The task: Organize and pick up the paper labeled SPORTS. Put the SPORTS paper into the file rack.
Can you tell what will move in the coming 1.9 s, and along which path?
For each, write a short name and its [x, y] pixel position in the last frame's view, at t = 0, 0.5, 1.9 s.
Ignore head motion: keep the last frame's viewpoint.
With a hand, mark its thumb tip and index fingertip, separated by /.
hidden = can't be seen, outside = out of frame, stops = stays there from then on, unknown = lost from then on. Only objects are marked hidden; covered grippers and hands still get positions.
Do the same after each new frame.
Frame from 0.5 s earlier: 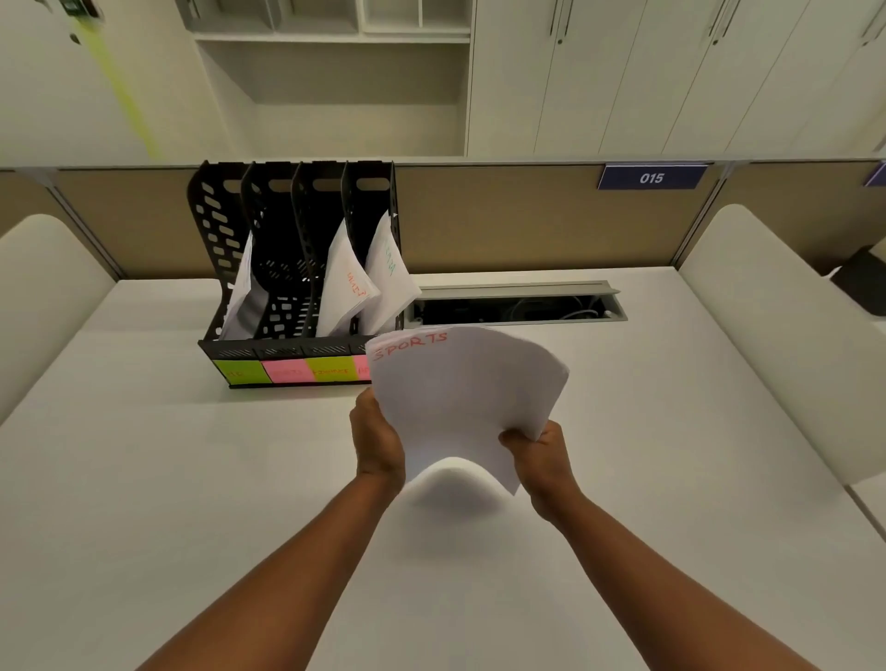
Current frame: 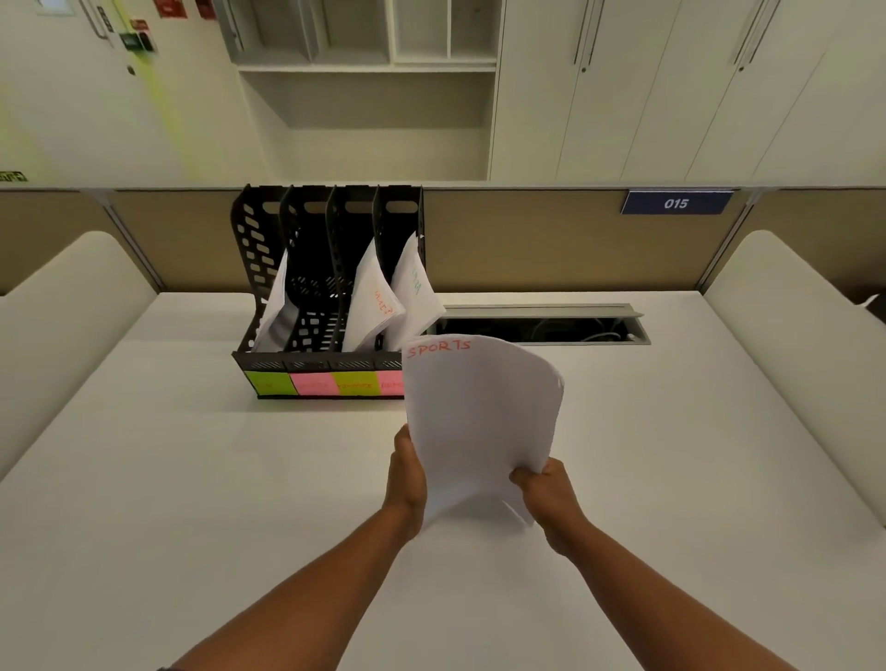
white paper labeled SPORTS: [479, 422] [408, 404] [317, 245]
left hand: [419, 425]/[453, 440] [373, 404]/[374, 385] [319, 290]/[305, 275]
right hand: [520, 481]/[506, 477] [464, 429]/[446, 422] [408, 359]/[405, 358]

